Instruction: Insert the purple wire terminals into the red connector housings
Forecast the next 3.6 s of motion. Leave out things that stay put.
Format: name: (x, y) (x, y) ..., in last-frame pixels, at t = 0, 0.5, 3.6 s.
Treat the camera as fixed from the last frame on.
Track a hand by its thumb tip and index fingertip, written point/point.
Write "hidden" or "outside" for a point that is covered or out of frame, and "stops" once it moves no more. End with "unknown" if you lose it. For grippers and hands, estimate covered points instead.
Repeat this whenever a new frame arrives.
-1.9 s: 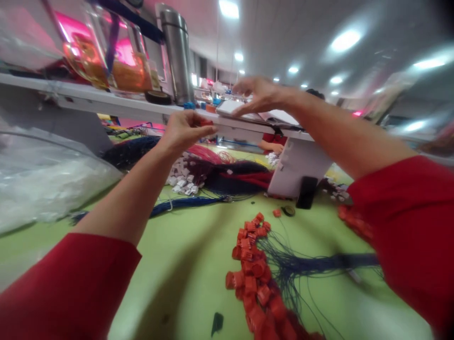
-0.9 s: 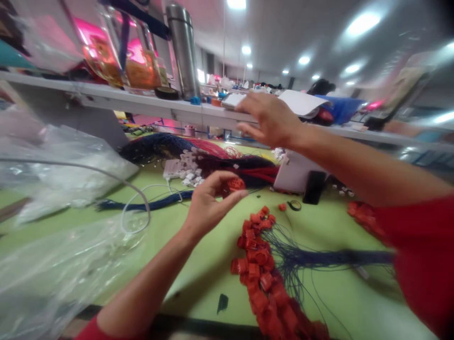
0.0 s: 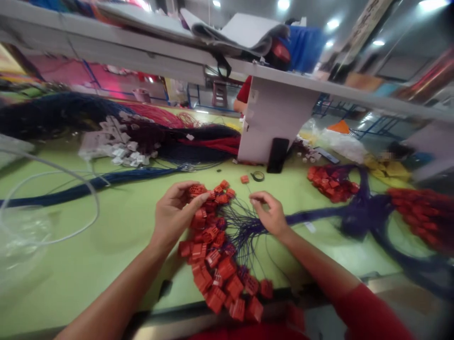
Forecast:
red connector housing: (197, 192) (190, 186) (233, 230)
left hand: (208, 195)/(199, 185) (200, 190)/(192, 184) (238, 241)/(237, 225)
right hand: (253, 199)/(250, 198) (251, 197)/(249, 196) (231, 228)/(229, 224)

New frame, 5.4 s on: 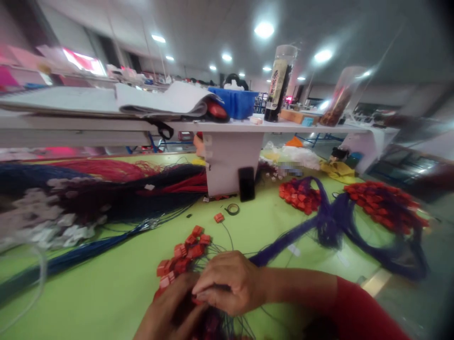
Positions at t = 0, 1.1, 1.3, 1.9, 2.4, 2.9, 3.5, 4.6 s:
red connector housing: hidden (197, 290) (197, 291) (197, 292) (197, 293) (197, 293) (197, 295) (145, 277)
white spiral notebook: (117, 99) (108, 90) (114, 87) (96, 98) (87, 66) (112, 47) (117, 92) (147, 100)
right hand: (199, 298)/(194, 298) (159, 80)/(163, 89) (147, 53)/(153, 60) (135, 124)/(131, 103) (129, 60)/(126, 58) (130, 25)/(124, 8) (135, 109)/(124, 100) (202, 290)/(192, 290)

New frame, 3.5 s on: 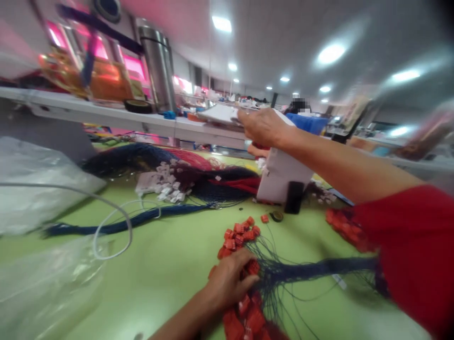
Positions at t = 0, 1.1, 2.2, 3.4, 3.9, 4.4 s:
red connector housing: (253, 268) (230, 234) outside (129, 285) stops
white spiral notebook: (238, 115) (251, 119) stops
blue wire bundle: (142, 218) (142, 218) (146, 216) (163, 179) (173, 186) (185, 220)
left hand: (253, 277)/(257, 265) (239, 238)/(233, 228) outside (147, 187)/(142, 185) (156, 178)/(152, 174) (123, 175)/(119, 176)
right hand: (249, 127)/(242, 121) (255, 267)/(249, 263) (166, 214)/(156, 208) (164, 180)/(173, 186) (177, 187)/(184, 192) (196, 217)/(198, 213)

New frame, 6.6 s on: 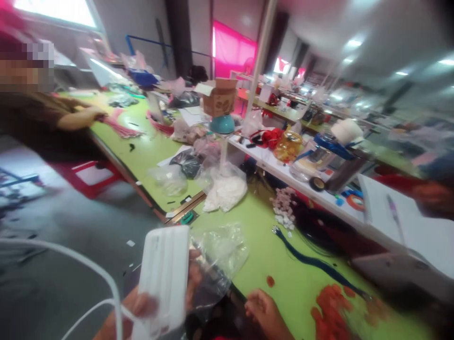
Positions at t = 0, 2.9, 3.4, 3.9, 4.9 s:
white power bank with cable: (163, 279) outside outside outside outside
left hand: (145, 288)/(193, 249) outside outside outside outside

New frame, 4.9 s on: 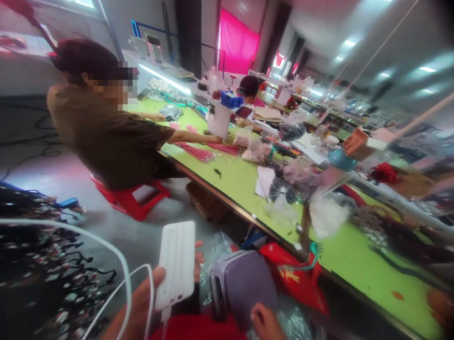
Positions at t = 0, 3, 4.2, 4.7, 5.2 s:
white power bank with cable: (177, 263) outside (414, 296) (400, 284) (390, 276)
thin black pick tool: hidden outside outside (416, 291) (406, 276)
left hand: (161, 268)/(195, 242) outside (408, 299)/(397, 297) unknown
right hand: (250, 311)/(253, 317) outside outside (416, 289)/(412, 294) (407, 283)/(406, 283)

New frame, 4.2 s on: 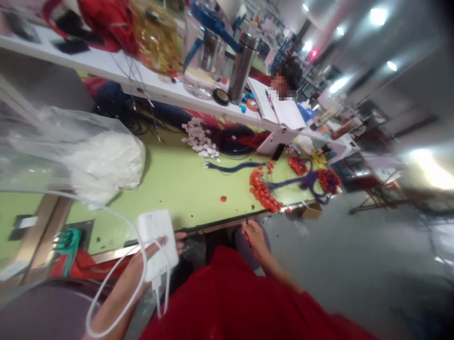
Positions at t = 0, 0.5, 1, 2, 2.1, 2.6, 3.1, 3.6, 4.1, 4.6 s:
red connector housing: (223, 198) (223, 198) (223, 198) (240, 205) (241, 205) (249, 201) (241, 199) (241, 199) (244, 198) (246, 193)
white power bank with cable: (157, 243) (191, 210) (207, 193) (217, 199) stops
thin black pick tool: (247, 223) (227, 193) (229, 179) (253, 202) (257, 196) (262, 198) (263, 201) (262, 201) (261, 200) (260, 196)
right hand: (243, 222)/(246, 229) (224, 193)/(226, 197) (229, 185)/(230, 185) (256, 208)/(252, 203) (259, 202)/(255, 199) (262, 202)/(259, 200) (267, 202)/(264, 202) (264, 202)/(262, 203) (264, 201)/(262, 203) (263, 198)/(259, 200)

